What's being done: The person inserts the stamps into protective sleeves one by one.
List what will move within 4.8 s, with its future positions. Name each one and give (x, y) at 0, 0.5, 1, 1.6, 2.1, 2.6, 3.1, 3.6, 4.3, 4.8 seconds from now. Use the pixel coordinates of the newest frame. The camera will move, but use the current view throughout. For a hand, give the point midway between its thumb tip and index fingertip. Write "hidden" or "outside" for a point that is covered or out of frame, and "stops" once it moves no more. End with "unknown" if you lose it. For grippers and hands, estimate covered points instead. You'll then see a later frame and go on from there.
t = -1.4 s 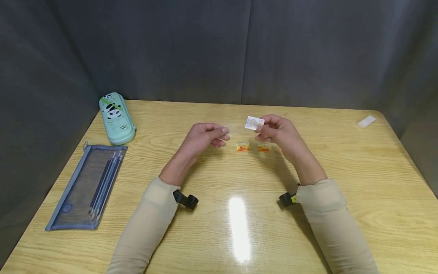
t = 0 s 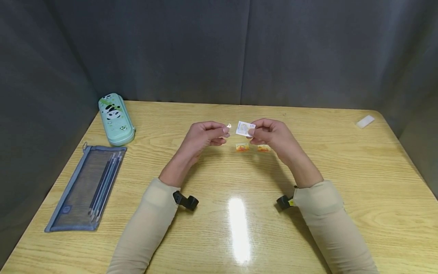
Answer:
white postage stamp: (246, 129) (244, 133) (244, 135) (244, 136) (246, 136) (245, 137) stops
right hand: (249, 131) (248, 136) (247, 136) (247, 136) (247, 135) (246, 137) stops

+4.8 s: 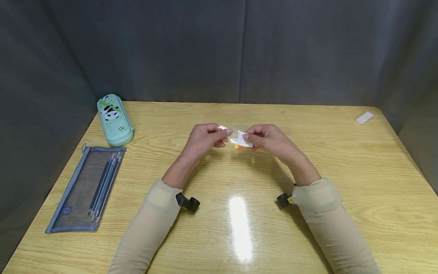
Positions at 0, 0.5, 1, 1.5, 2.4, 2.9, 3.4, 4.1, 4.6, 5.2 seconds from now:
white postage stamp: (245, 139) (247, 135) (247, 134) (248, 131) (247, 129) stops
right hand: (244, 139) (246, 135) (246, 134) (246, 131) (247, 127) stops

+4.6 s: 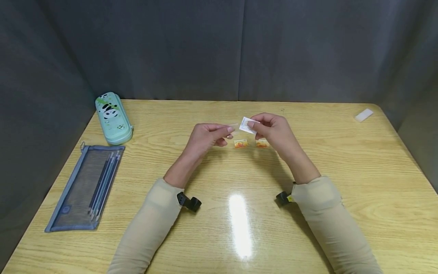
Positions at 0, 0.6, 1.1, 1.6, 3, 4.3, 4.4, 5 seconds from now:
white postage stamp: (249, 126) (249, 125) (249, 124) (246, 127) (246, 132) stops
right hand: (248, 124) (248, 124) (248, 122) (246, 125) (245, 131) stops

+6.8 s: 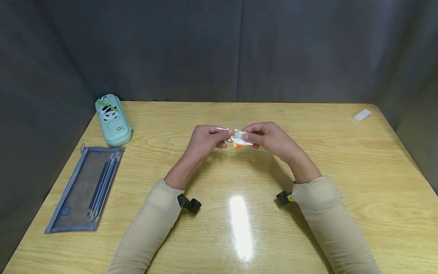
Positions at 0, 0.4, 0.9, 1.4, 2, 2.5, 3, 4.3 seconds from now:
clear plastic stamp sleeve: (231, 136) (231, 137) (231, 137) (234, 135) (235, 136) (235, 135) (240, 131) (240, 130)
right hand: (241, 137) (242, 139) (242, 139) (244, 131) (245, 132) (246, 132) (248, 132) (250, 130)

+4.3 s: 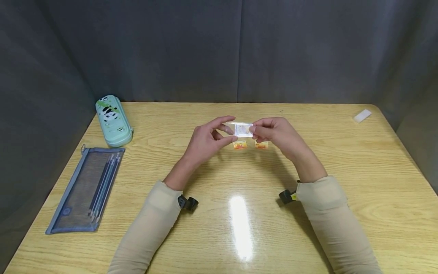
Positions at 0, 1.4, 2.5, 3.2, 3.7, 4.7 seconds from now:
white postage stamp: (244, 130) (238, 129) (238, 131) (230, 129) (217, 125) (212, 131)
clear plastic stamp sleeve: (240, 130) (237, 129) (237, 131) (230, 129) (217, 125) (212, 131)
left hand: (237, 129) (235, 133) (235, 133) (222, 128) (210, 124) (210, 117)
right hand: (250, 131) (247, 129) (247, 131) (238, 129) (226, 123) (241, 125)

